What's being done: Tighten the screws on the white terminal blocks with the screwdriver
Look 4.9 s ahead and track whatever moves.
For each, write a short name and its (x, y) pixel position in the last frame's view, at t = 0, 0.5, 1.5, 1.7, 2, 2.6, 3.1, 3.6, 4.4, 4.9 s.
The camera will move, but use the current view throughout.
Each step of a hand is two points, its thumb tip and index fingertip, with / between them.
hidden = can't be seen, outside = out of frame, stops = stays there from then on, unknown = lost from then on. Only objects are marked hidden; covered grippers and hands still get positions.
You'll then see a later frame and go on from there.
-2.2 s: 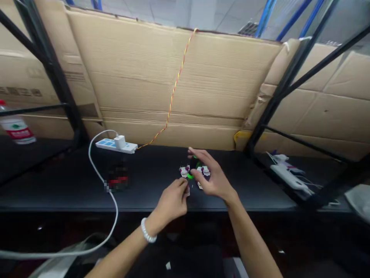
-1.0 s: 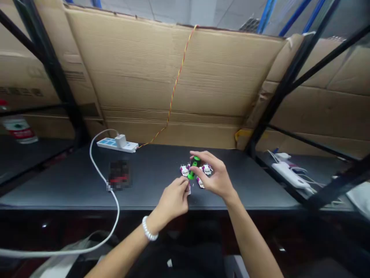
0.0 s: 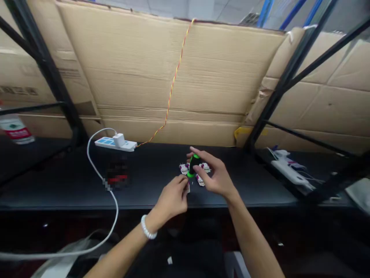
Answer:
green and black screwdriver: (191, 173) (194, 170) (221, 166) (226, 166) (224, 164) (229, 170) (228, 171) (226, 170) (225, 170) (221, 170)
white and purple terminal block: (187, 188) (187, 187) (187, 186) (186, 185) (185, 183) (192, 182) (185, 187) (185, 185) (185, 185) (186, 182)
left hand: (184, 192)/(190, 190) (184, 191)/(190, 191) (182, 190)/(186, 193) (182, 190)/(186, 192) (186, 183)/(190, 183) (189, 182)/(193, 186) (186, 182)/(188, 186) (185, 187)/(187, 193) (182, 184)/(187, 191) (184, 187)/(189, 191)
right hand: (193, 166)/(188, 149) (196, 165)/(196, 151) (228, 158)/(232, 149) (235, 157)/(239, 149) (233, 157)/(235, 150) (240, 161)/(240, 154) (239, 162)/(240, 154) (235, 162)/(237, 154) (234, 162)/(237, 154) (228, 164)/(233, 152)

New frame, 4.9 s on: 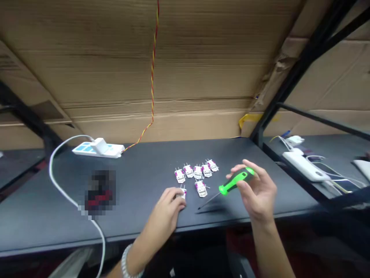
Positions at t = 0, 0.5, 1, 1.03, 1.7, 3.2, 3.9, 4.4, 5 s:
green and black screwdriver: (226, 188) (224, 188) (224, 189) (224, 189) (223, 191) (191, 193) (189, 195) (184, 199) (190, 200)
left hand: (181, 203)/(186, 208) (176, 197)/(181, 204) (179, 197)/(184, 204) (179, 197)/(184, 204) (180, 200)/(185, 205) (181, 205)/(185, 206) stops
right hand: (235, 180)/(243, 162) (233, 181)/(241, 165) (232, 182)/(239, 166) (232, 182)/(239, 166) (231, 185)/(238, 169) (193, 186)/(196, 167) (184, 182)/(189, 170) (183, 188)/(181, 169) (187, 186)/(185, 171)

